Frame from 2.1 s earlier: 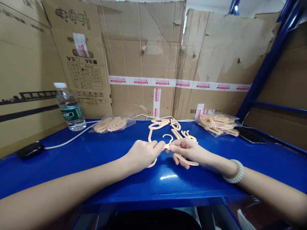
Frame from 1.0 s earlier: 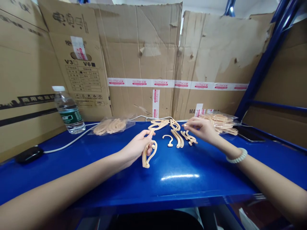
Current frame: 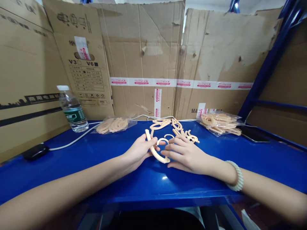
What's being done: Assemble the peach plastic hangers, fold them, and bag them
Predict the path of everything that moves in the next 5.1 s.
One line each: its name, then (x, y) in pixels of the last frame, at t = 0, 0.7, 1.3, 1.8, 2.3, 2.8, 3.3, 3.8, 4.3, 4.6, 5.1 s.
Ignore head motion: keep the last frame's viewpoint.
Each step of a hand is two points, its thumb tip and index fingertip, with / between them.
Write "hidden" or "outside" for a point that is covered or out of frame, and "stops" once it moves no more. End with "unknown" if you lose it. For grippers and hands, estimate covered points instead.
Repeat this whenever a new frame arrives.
peach plastic folding hanger: (155, 149) (159, 149) (155, 148) (150, 141) (151, 142) (153, 141) (150, 137) stops
left hand: (157, 138)/(156, 139) (169, 155)/(170, 148) (165, 155)/(162, 156) (150, 141)/(151, 143) (156, 149)/(158, 144) (157, 147)/(159, 147) (156, 145)/(157, 146) (153, 145)/(156, 143) (155, 145)/(156, 145) stops
right hand: (168, 165)/(163, 156) (172, 157)/(171, 154) (168, 159)/(168, 156) (171, 144)/(168, 143) (180, 139)/(175, 133) (193, 145)/(185, 141) (192, 139)/(187, 136) (189, 132)/(187, 128) (193, 139)/(185, 131) (192, 138)/(182, 130) (193, 138)/(189, 135)

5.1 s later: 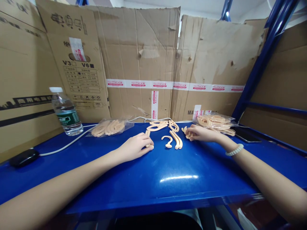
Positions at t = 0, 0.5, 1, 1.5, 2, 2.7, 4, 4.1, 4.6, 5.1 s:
peach plastic folding hanger: (174, 126) (174, 126) (174, 126) (174, 126) (177, 119) (194, 116) (168, 147) (167, 146) (157, 145) (156, 161)
small peach hanger end piece: hidden hidden hidden hidden hidden hidden hidden hidden (181, 115) (182, 138)
curved peach hanger arm: hidden hidden hidden hidden hidden hidden (173, 142) (173, 143) (167, 146) hidden
left hand: (153, 148)/(153, 149) (152, 146)/(153, 147) (158, 159)/(161, 159) (159, 161)/(162, 161) (159, 160)/(162, 161) (167, 142)/(168, 144) (166, 147)/(164, 145) (163, 145)/(161, 149) (153, 134)/(151, 140) (164, 154)/(162, 153)
right hand: (190, 139)/(186, 137) (188, 137)/(182, 130) (183, 128)/(181, 126) (167, 126)/(172, 127) (173, 122)/(176, 121) (188, 115)/(192, 116) (165, 147)/(166, 143) (165, 146)/(168, 145) (176, 129)/(180, 131) (168, 150)/(171, 148)

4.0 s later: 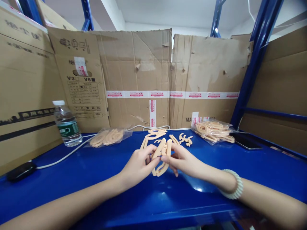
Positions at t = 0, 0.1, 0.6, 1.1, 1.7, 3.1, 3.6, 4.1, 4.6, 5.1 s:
peach plastic folding hanger: (162, 158) (161, 158) (152, 157) (151, 173) (151, 182) (152, 169) (152, 167) (150, 158) (148, 154) (153, 166)
small peach hanger end piece: hidden hidden (176, 124) (177, 148) (182, 174) (169, 138) hidden hidden hidden hidden
curved peach hanger arm: (168, 152) (168, 153) (162, 156) hidden hidden (157, 173) (156, 166) (172, 147) (171, 143) (172, 140)
left hand: (161, 157)/(161, 155) (159, 156)/(157, 159) (149, 144)/(147, 150) (160, 165)/(159, 164) (160, 164)/(156, 176) (154, 147)/(159, 147) (159, 152)/(158, 162) (154, 146)/(155, 153) (148, 143)/(152, 151) (152, 151)/(158, 161)
right hand: (160, 158)/(161, 153) (160, 156)/(164, 155) (171, 139)/(176, 140) (163, 161)/(167, 159) (167, 167)/(168, 171) (168, 156)/(162, 151) (158, 175)/(157, 176) (165, 169)/(160, 170) (167, 159)/(164, 165) (172, 145)/(169, 146)

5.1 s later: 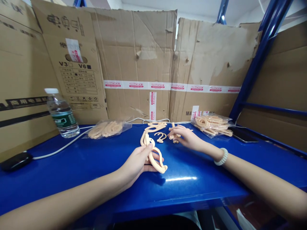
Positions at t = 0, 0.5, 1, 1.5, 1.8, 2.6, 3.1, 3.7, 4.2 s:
peach plastic folding hanger: (154, 157) (154, 155) (153, 155) (153, 150) (151, 143) (155, 144) (153, 145) (155, 143) (155, 141)
left hand: (154, 142)/(159, 153) (155, 145)/(157, 149) (158, 154)/(158, 151) (157, 149)/(158, 145) (156, 145)/(157, 145) (158, 145)/(160, 138) (158, 145)/(159, 137) (158, 144)/(159, 139) (155, 143)/(157, 141)
right hand: (173, 137)/(170, 138) (171, 142)/(169, 141) (171, 144)/(170, 140) (171, 139)/(168, 136) (166, 156)/(158, 151) (164, 157)/(159, 154) (164, 155)/(166, 156) (166, 150)/(164, 149) (170, 138)/(170, 135)

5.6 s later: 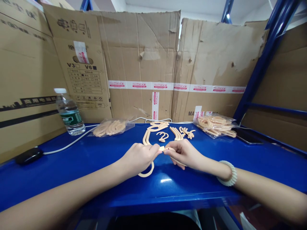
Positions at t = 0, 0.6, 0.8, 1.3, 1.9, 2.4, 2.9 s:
peach plastic folding hanger: (149, 160) (145, 162) (147, 157) (154, 156) (153, 150) (153, 146) (151, 145)
small peach hanger end piece: (178, 160) (181, 127) (188, 122) (185, 131) hidden hidden hidden
left hand: (160, 151)/(153, 154) (162, 146)/(159, 156) (160, 141)/(161, 146) (157, 139)/(157, 141) (155, 136)/(155, 138) (149, 131)/(144, 121) (162, 153)/(161, 152)
right hand: (163, 153)/(167, 158) (176, 128)/(178, 136) (186, 121)/(186, 124) (188, 131)/(183, 134) (166, 166)/(159, 157) (165, 157)/(163, 155) (165, 155)/(164, 152)

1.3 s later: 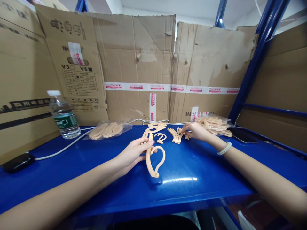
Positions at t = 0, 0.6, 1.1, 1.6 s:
peach plastic folding hanger: (153, 158) (151, 153) (151, 148) (148, 148)
left hand: (155, 141)/(155, 143) (153, 138)/(152, 140) (147, 133)/(142, 123) (160, 155)/(159, 154)
right hand: (186, 132)/(181, 135) (164, 168)/(157, 159) (163, 159)/(162, 157) (163, 157)/(163, 154)

